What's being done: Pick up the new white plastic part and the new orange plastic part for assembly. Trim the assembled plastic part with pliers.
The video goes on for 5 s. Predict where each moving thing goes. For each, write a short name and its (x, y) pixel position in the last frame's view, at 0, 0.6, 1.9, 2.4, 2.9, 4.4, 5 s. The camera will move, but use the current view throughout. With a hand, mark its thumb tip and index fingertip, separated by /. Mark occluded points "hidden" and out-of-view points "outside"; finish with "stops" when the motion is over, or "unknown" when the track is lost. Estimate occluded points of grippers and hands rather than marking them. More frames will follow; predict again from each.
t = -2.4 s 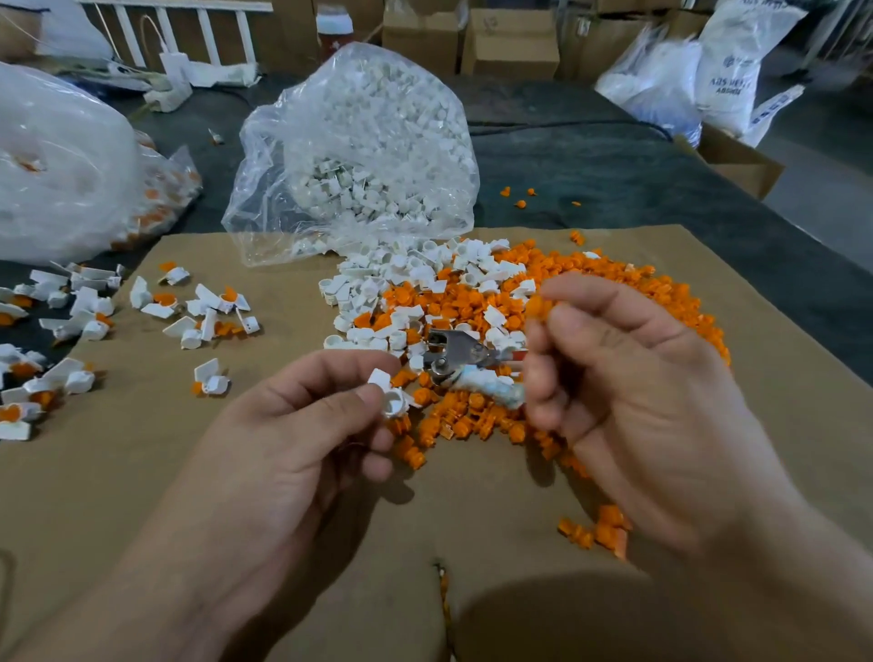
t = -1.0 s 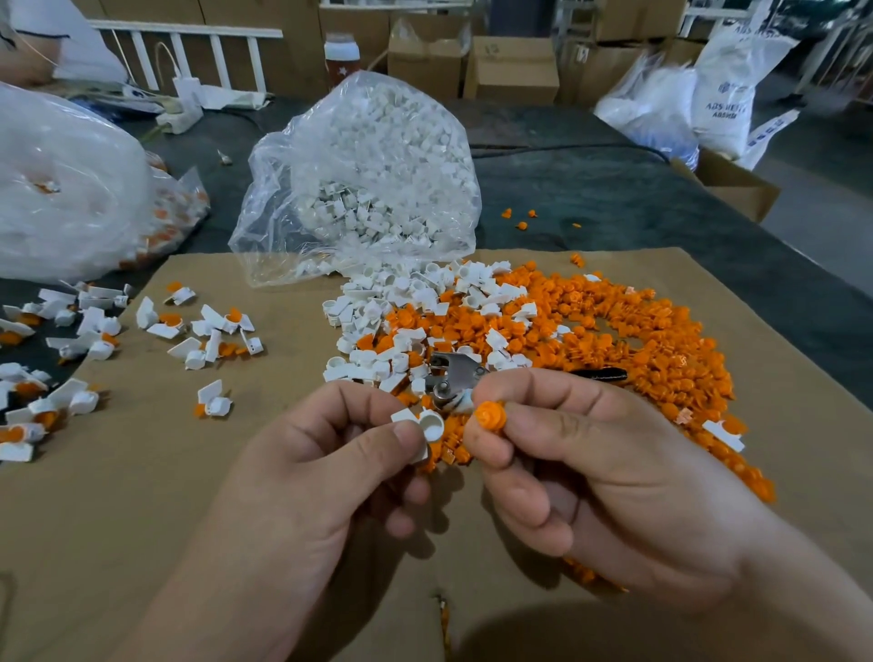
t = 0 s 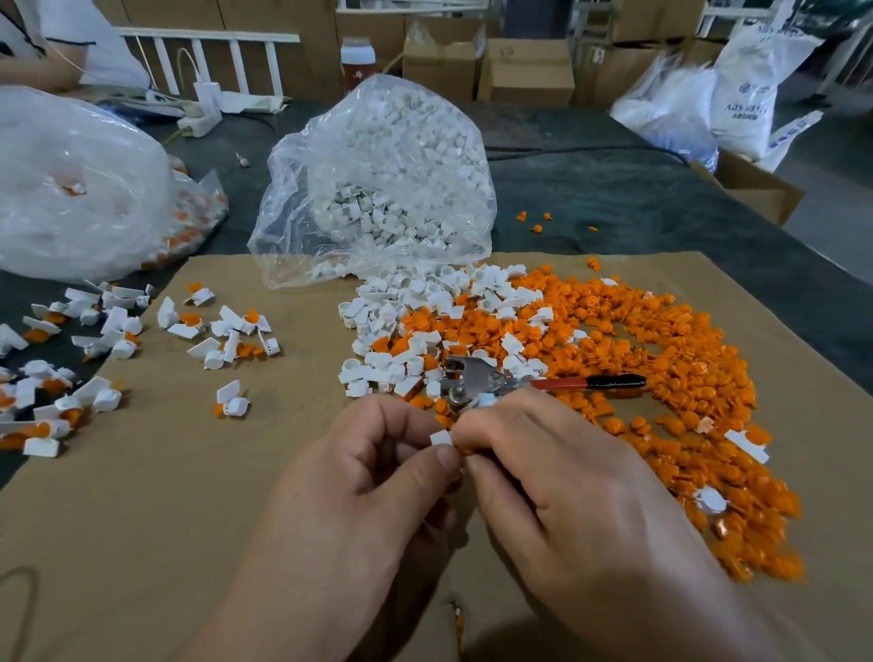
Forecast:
red-and-black-handled pliers: (498, 389) (498, 389) (532, 346) (492, 423) (494, 427) (501, 425) (500, 405)
white plastic part: (442, 440) (439, 440) (384, 398) (366, 384) (368, 387) (359, 397) (439, 446)
orange plastic part: hidden (460, 450) (405, 401) (390, 388) (393, 392) (381, 404) (456, 451)
left hand: (454, 448)/(458, 445) (450, 465)/(454, 440) (423, 446)/(405, 402) (386, 414)/(385, 383) (409, 434)/(390, 391) (366, 412)/(374, 402) (441, 459)/(452, 428)
right hand: (461, 451)/(435, 433) (453, 464)/(435, 417) (544, 402)/(542, 342) (534, 473)/(492, 395) (531, 480)/(494, 397) (495, 469)/(525, 413) (464, 453)/(473, 466)

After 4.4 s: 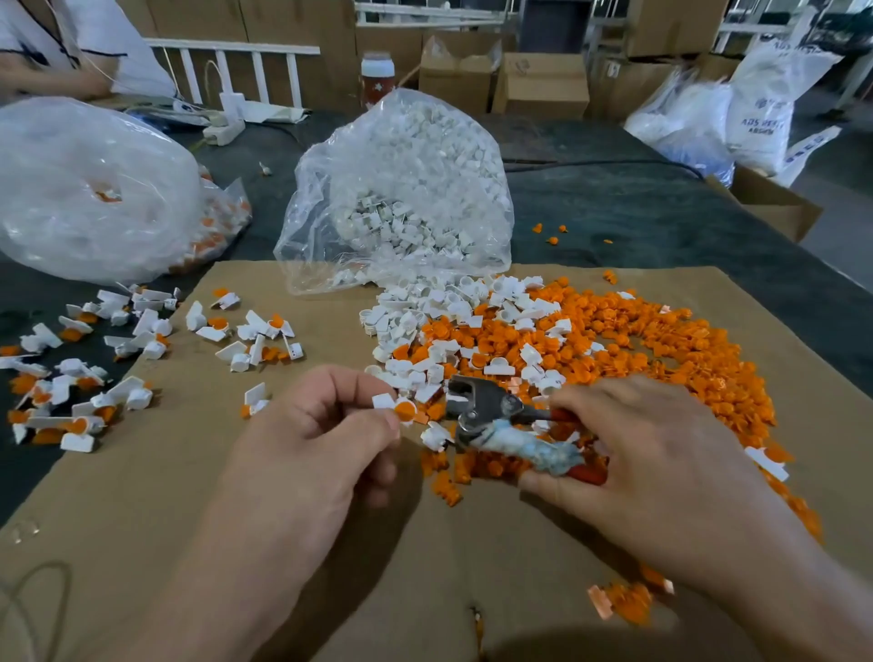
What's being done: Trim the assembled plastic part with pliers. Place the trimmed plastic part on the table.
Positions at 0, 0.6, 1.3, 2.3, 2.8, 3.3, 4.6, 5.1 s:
red-and-black-handled pliers: (525, 434) (488, 393) stops
white plastic part: (387, 403) (462, 451) (502, 482) (420, 405) (326, 383) (248, 364) stops
orange plastic part: (405, 410) (480, 458) hidden (440, 410) hidden hidden hidden hidden
white plastic part: hidden hidden hidden hidden (438, 439) (438, 439) (438, 439) (437, 420)
left hand: (390, 417)/(399, 408) (467, 465)/(478, 435) (497, 482)/(490, 448) (401, 403)/(418, 410) (302, 349)/(334, 354) (478, 554)/(415, 411) (489, 488)/(477, 464) (474, 493)/(479, 481)
right hand: (517, 477)/(543, 423) (488, 460)/(495, 473) (498, 474)/(498, 522) (510, 445)/(504, 503) (561, 411)/(553, 448) (652, 576)/(681, 502) (601, 582)/(599, 563) (495, 485)/(462, 445)

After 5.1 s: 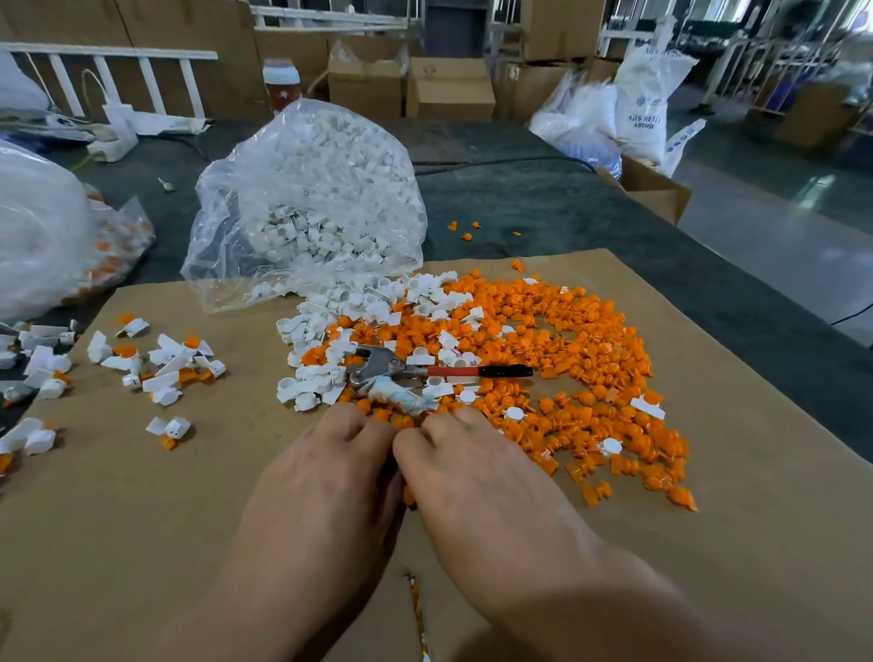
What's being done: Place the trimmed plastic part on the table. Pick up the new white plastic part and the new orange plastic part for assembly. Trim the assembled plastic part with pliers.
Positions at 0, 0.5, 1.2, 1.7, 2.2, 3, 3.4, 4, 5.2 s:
red-and-black-handled pliers: (412, 384) (412, 384) (412, 384) (412, 384) (412, 384) (412, 384) (412, 384) (414, 387) (425, 398)
white plastic part: (358, 412) (354, 395) (334, 428) (359, 425) (384, 442) (387, 443) (390, 448) (359, 414) (289, 370)
orange plastic part: hidden hidden (420, 433) (431, 422) (418, 425) (404, 447) (406, 455) (375, 418) (309, 374)
left hand: (404, 474)/(408, 463) (360, 394)/(355, 410) (368, 438)/(353, 394) (377, 427)/(362, 425) (387, 444)/(384, 446) (394, 448)/(399, 452) (425, 465)/(409, 451) (385, 446)/(379, 425) (315, 394)/(301, 369)
right hand: (418, 462)/(385, 431) (425, 405)/(418, 408) (429, 444)/(396, 416) (438, 405)/(414, 392) (422, 443)/(411, 424) (408, 449)/(381, 429) (411, 456)/(394, 456) (443, 439)/(449, 348) (473, 458)/(430, 360)

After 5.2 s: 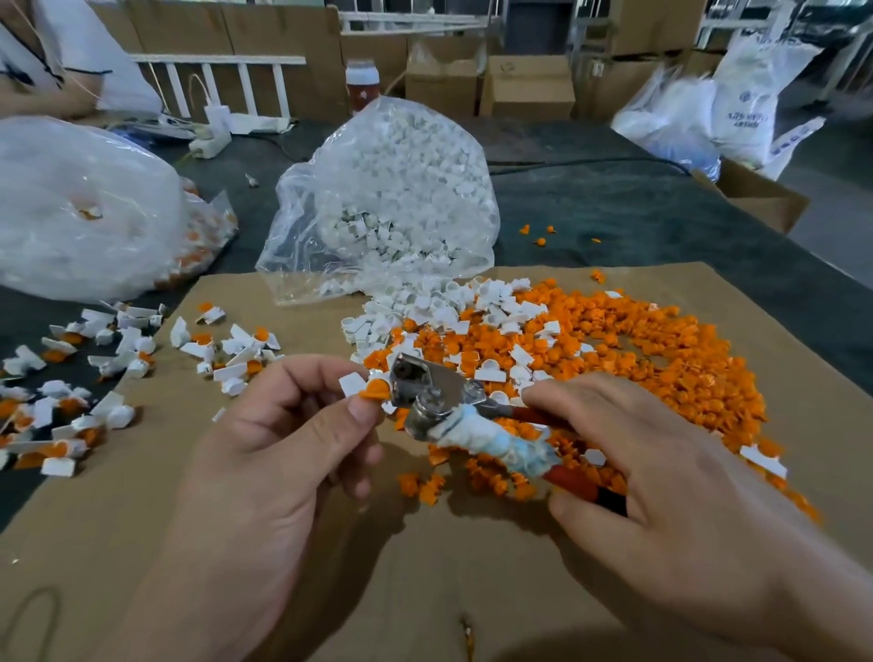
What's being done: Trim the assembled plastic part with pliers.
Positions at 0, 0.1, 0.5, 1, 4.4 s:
red-and-black-handled pliers: (502, 430) (501, 429) (495, 433) (502, 447) (539, 396)
white plastic part: (356, 385) (356, 385) (358, 386) (381, 400) hidden
orange plastic part: (377, 390) (376, 392) (377, 394) (398, 414) hidden
left hand: (383, 418)/(367, 381) (384, 421)/(367, 381) (406, 444)/(376, 395) (382, 430)/(390, 405) (291, 367)/(294, 344)
right hand: (558, 512)/(509, 384) (558, 515)/(507, 386) (556, 520)/(508, 390) (535, 513)/(504, 445) (447, 507)/(442, 453)

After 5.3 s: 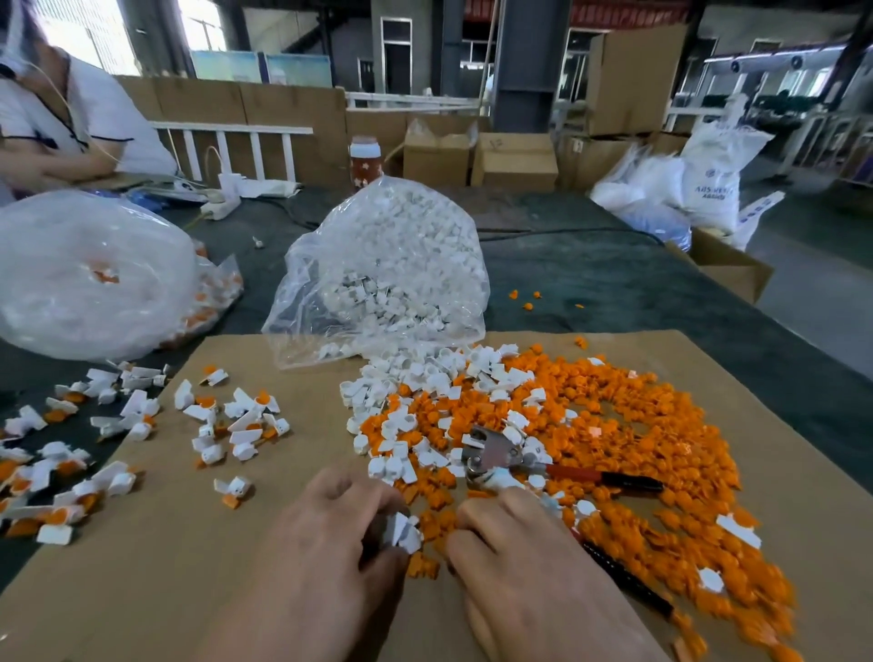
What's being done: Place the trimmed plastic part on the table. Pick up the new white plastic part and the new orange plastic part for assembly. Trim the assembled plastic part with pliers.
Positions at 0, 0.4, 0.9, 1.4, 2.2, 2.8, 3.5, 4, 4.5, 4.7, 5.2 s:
red-and-black-handled pliers: (525, 472) (525, 472) (525, 472) (525, 472) (525, 472) (525, 472) (525, 472) (525, 472) (534, 484) (542, 467) (506, 523)
white plastic part: (401, 532) (384, 508) (395, 503) (419, 516) (446, 531) (449, 545) (440, 542) (431, 523) (408, 508) (404, 503) (386, 485)
orange plastic part: hidden hidden (497, 514) (469, 539) (463, 544) (460, 547) (457, 551) (449, 529) (425, 514) (420, 510) (404, 493)
left hand: (420, 538)/(421, 493) (425, 513)/(401, 492) (396, 508)/(436, 506) (447, 548)/(442, 530) (456, 549)/(462, 550) (453, 566)/(454, 553) (503, 631)/(473, 540) (487, 586)/(450, 505) (429, 562)/(422, 504) (426, 558)/(418, 506) (413, 542)/(398, 490)
right hand: (452, 601)/(443, 567) (489, 500)/(482, 521) (490, 503)/(469, 513) (476, 531)/(453, 512) (464, 552)/(458, 542) (446, 567)/(430, 554) (463, 552)/(440, 538) (488, 539)/(477, 454) (537, 511)/(548, 442) (554, 498)/(564, 454) (520, 563)/(504, 486)

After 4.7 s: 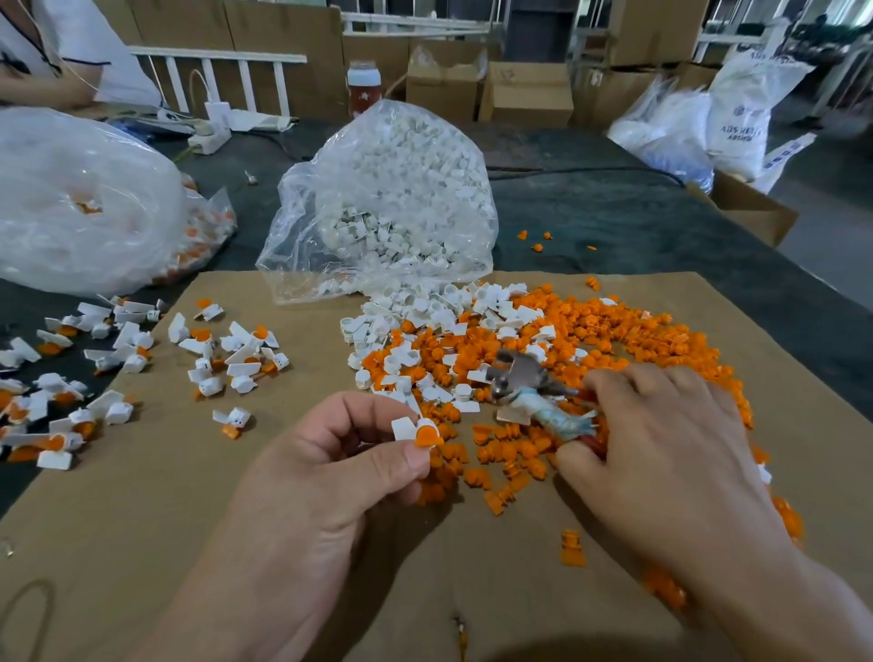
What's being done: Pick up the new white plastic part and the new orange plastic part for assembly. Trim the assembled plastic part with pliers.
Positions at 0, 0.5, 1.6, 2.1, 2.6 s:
red-and-black-handled pliers: (554, 400) (516, 451) (531, 479) (526, 457) (533, 438)
white plastic part: (409, 430) (391, 411) (423, 434) (378, 410) (427, 452)
orange plastic part: (427, 437) (410, 420) (439, 451) (396, 419) (445, 461)
left hand: (433, 483)/(424, 433) (419, 468)/(403, 418) (439, 476)/(432, 435) (391, 435)/(392, 414) (429, 467)/(435, 463)
right hand: (564, 432)/(575, 390) (529, 491)/(514, 418) (525, 501)/(546, 488) (502, 487)/(529, 452) (501, 472)/(522, 422)

